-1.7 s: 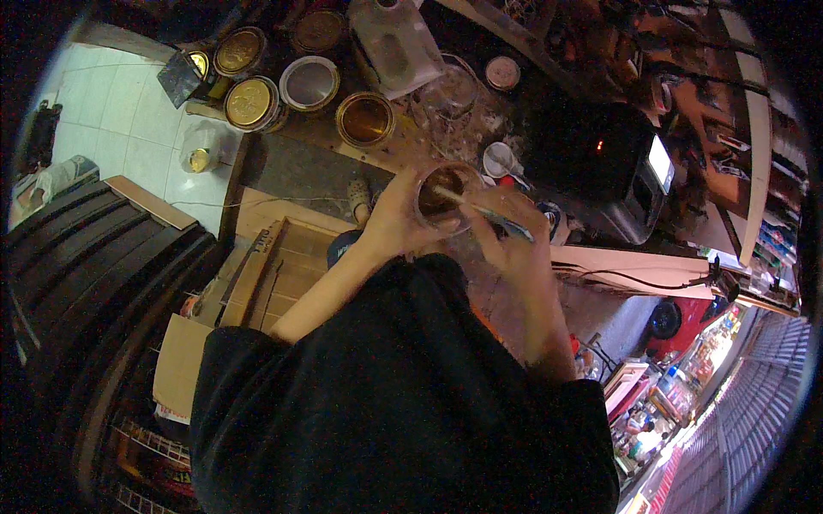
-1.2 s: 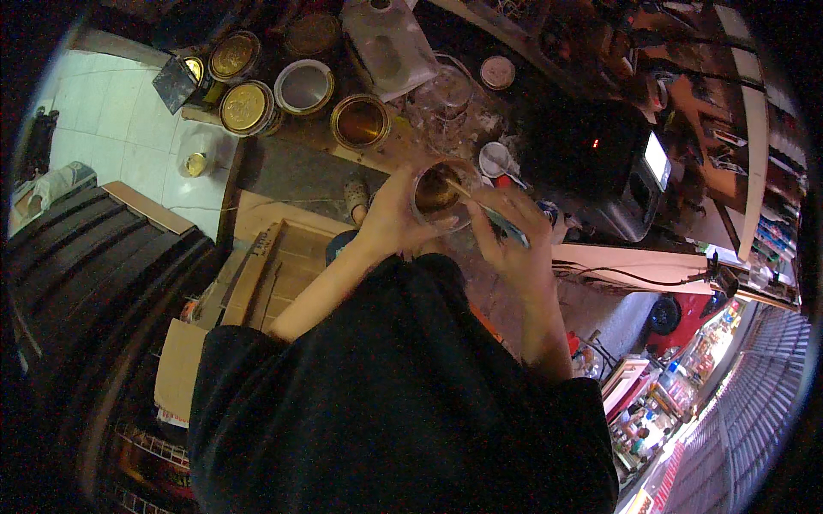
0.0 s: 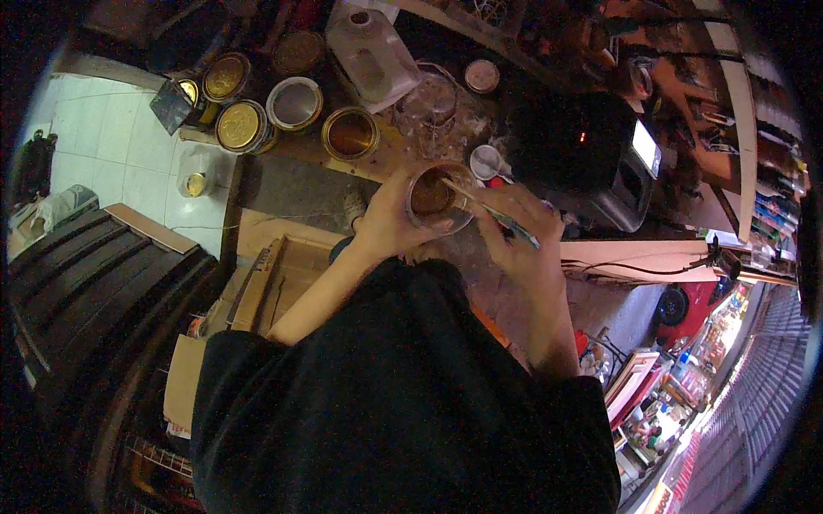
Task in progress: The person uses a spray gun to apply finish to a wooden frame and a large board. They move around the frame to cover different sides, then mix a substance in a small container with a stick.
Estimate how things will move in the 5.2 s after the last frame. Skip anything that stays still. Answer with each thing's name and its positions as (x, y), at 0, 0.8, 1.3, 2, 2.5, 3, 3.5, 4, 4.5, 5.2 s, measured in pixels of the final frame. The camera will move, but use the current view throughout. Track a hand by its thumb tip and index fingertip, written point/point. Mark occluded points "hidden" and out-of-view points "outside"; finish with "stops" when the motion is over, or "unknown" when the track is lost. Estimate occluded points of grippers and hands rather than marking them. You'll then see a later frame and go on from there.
clear plastic mixing cup: (440, 197) (446, 205) (461, 214) (528, 246) (580, 274) (602, 282) (595, 281) (602, 288) (598, 296) (602, 320)
stirring stick with blue-grey handle: (492, 213) (496, 222) (505, 236) (569, 274) (607, 298) (622, 303) (625, 308) (624, 310) (617, 322) (621, 347)
left hand: (449, 220)/(437, 161) (455, 230)/(445, 170) (468, 240)/(466, 180) (523, 270)/(538, 218) (574, 291)/(591, 253) (595, 298)/(614, 266) (588, 300)/(604, 265) (593, 306)/(614, 273) (587, 314)/(610, 282) (590, 333)/(615, 307)
right hand: (480, 206)/(477, 196) (478, 223)/(483, 204) (494, 231)/(498, 220) (557, 270)/(567, 261) (602, 294)/(611, 288) (618, 302)/(623, 297) (619, 308)/(627, 298) (618, 309)/(626, 298) (609, 321)/(619, 313) (617, 344)/(624, 339)

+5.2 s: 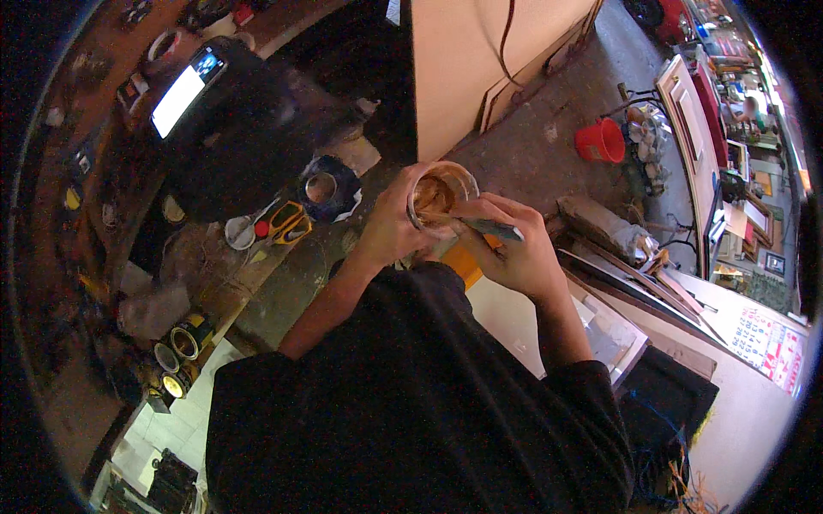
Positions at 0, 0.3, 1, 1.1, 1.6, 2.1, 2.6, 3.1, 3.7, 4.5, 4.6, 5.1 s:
clear plastic mixing cup: (442, 198) (499, 182) (582, 174) (582, 172) (589, 148) (591, 136) (612, 134) (645, 142) (666, 160) (676, 125) (677, 121) (680, 106)
stirring stick with blue-grey handle: (475, 224) (535, 205) (617, 184) (620, 175) (628, 154) (627, 142) (645, 142) (674, 151) (694, 165) (696, 130) (696, 124) (698, 111)
left hand: (452, 228)/(436, 163) (506, 214)/(490, 151) (586, 199)/(587, 151) (587, 197)/(586, 148) (594, 174)/(594, 128) (593, 161)/(596, 117) (614, 156)/(617, 117) (648, 160)/(649, 128) (667, 175)/(670, 150) (676, 136)/(679, 118) (677, 132)/(679, 113) (683, 119)/(682, 99)
right hand: (461, 229)/(457, 213) (525, 223)/(525, 195) (609, 192)/(615, 178) (612, 180)/(618, 168) (618, 150)/(623, 143) (619, 139)/(625, 134) (638, 139)/(642, 134) (669, 149)/(672, 144) (691, 161)/(693, 160) (694, 126)/(694, 126) (694, 121)/(695, 121) (695, 109)/(695, 107)

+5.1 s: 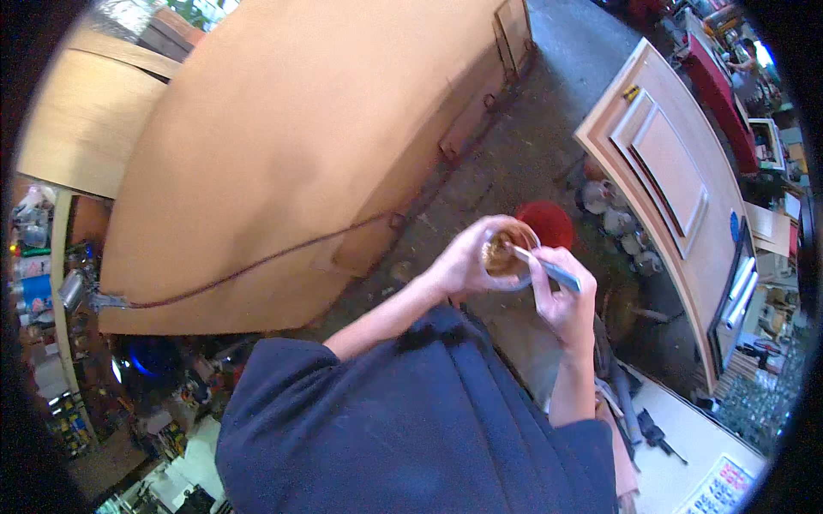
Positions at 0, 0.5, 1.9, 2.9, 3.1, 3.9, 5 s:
clear plastic mixing cup: (508, 253) (529, 241) (406, 228) (384, 239) (387, 238) (398, 231) (344, 229)
stirring stick with blue-grey handle: (543, 266) (567, 253) (418, 232) (389, 249) (394, 242) (413, 238) (339, 232)
left hand: (519, 282)/(520, 227) (543, 263)/(528, 208) (428, 251)/(399, 191) (405, 262)/(376, 203) (407, 262)/(379, 203) (419, 256)/(396, 198) (367, 243)/(322, 200)
right hand: (533, 264)/(535, 256) (555, 257)/(557, 247) (403, 240)/(399, 226) (377, 254)/(374, 239) (380, 250)/(375, 235) (402, 247)/(402, 237) (334, 236)/(330, 227)

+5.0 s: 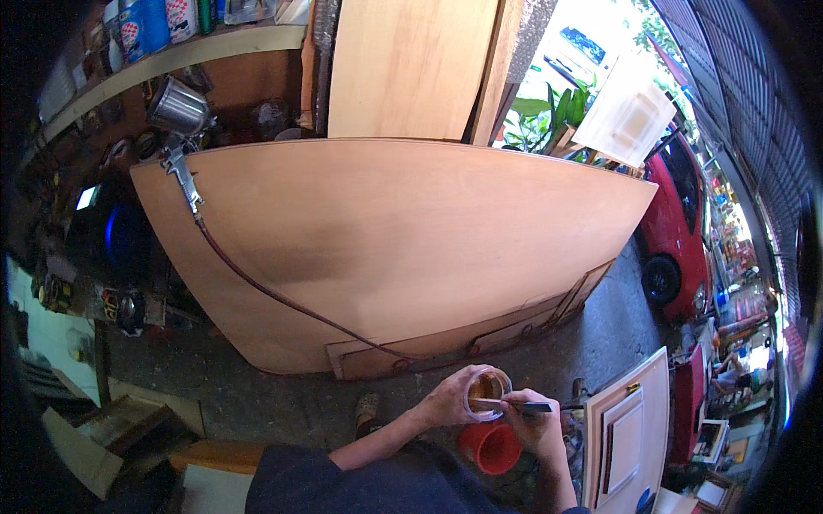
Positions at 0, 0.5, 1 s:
clear plastic mixing cup: (487, 394) (487, 394) (504, 398)
stirring stick with blue-grey handle: (513, 405) (514, 406) (537, 405)
left hand: (493, 413)/(492, 367) (492, 414)/(495, 370) (509, 419)/(517, 377)
right hand: (505, 404)/(509, 398) (506, 406)/(510, 401) (528, 407)/(532, 404)

